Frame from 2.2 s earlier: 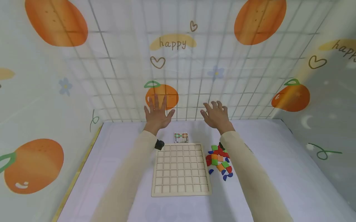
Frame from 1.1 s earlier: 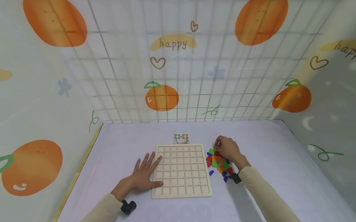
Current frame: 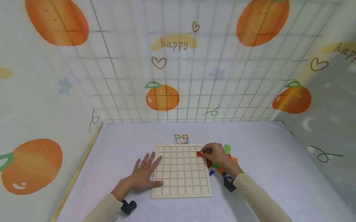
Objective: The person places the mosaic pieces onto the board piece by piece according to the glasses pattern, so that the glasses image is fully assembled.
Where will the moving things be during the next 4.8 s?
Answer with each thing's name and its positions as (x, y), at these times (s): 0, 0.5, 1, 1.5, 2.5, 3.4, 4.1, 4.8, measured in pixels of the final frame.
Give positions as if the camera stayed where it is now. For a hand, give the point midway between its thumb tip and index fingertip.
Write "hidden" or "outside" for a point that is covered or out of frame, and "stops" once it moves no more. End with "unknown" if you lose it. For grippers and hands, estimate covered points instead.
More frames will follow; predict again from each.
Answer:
orange square tile: (215, 158) (215, 158) (215, 160) (205, 153) (193, 154) stops
red quarter-circle tile: (209, 159) (209, 159) (209, 159) (209, 159) hidden (209, 159) (203, 151) (185, 153)
right hand: (200, 154) (211, 158) (213, 161) (203, 152) (191, 154) (205, 158) (200, 152) (184, 152)

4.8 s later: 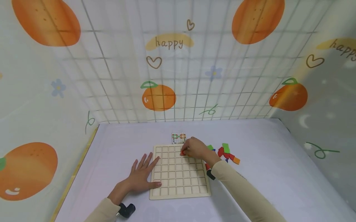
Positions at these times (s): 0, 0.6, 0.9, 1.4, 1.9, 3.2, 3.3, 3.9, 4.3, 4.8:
orange square tile: (220, 170) (220, 170) (220, 170) (220, 170) (221, 173) (186, 161) stops
right hand: (181, 152) (183, 154) (191, 153) (211, 164) (217, 173) (182, 163) (183, 163) (193, 164) (203, 166) (207, 169)

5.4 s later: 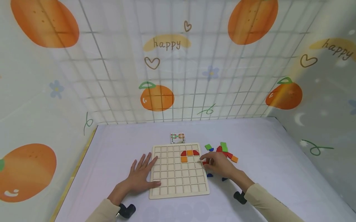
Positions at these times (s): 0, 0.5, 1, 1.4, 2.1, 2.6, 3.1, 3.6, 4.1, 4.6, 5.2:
red quarter-circle tile: (205, 163) (188, 164) (185, 164) stops
light orange square tile: (218, 160) (218, 160) (218, 160) (218, 160) (218, 160) (218, 160) (218, 160) (218, 160) (218, 160) (217, 159) (195, 163)
right hand: (201, 163) (186, 164) (182, 164) (182, 165) (183, 165) (184, 165) (185, 166) (200, 161) (216, 161) (214, 160) (192, 165)

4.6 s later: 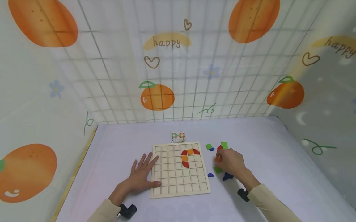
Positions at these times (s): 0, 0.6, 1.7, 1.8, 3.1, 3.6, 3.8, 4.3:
light orange square tile: (218, 158) (196, 163) (192, 164) stops
red quarter-circle tile: (219, 152) (219, 152) hidden hidden (215, 155) (214, 158) (210, 155) (201, 162)
right hand: (215, 160) (193, 165) (206, 161) (209, 158) (212, 156) (209, 159) (205, 158) (198, 161)

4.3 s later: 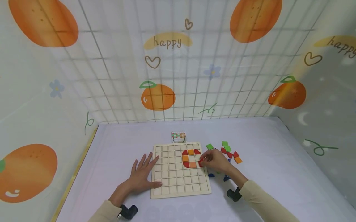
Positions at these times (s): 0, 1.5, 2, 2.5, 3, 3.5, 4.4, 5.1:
orange square tile: (238, 160) hidden (239, 159) (238, 158) (232, 152) (199, 157) stops
right hand: (199, 161) (217, 159) (233, 159) (232, 158) (225, 154) (196, 158) (203, 160) (214, 156)

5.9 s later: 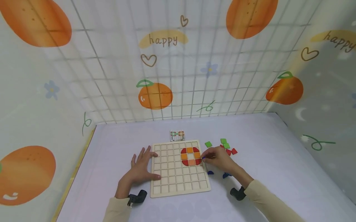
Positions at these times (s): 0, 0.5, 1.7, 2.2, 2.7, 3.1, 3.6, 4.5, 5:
blue semicircle tile: (203, 158) (199, 169) stops
right hand: (201, 159) (196, 166) (194, 170) (197, 171) (197, 167) (195, 168) (197, 169) (197, 169) (218, 160)

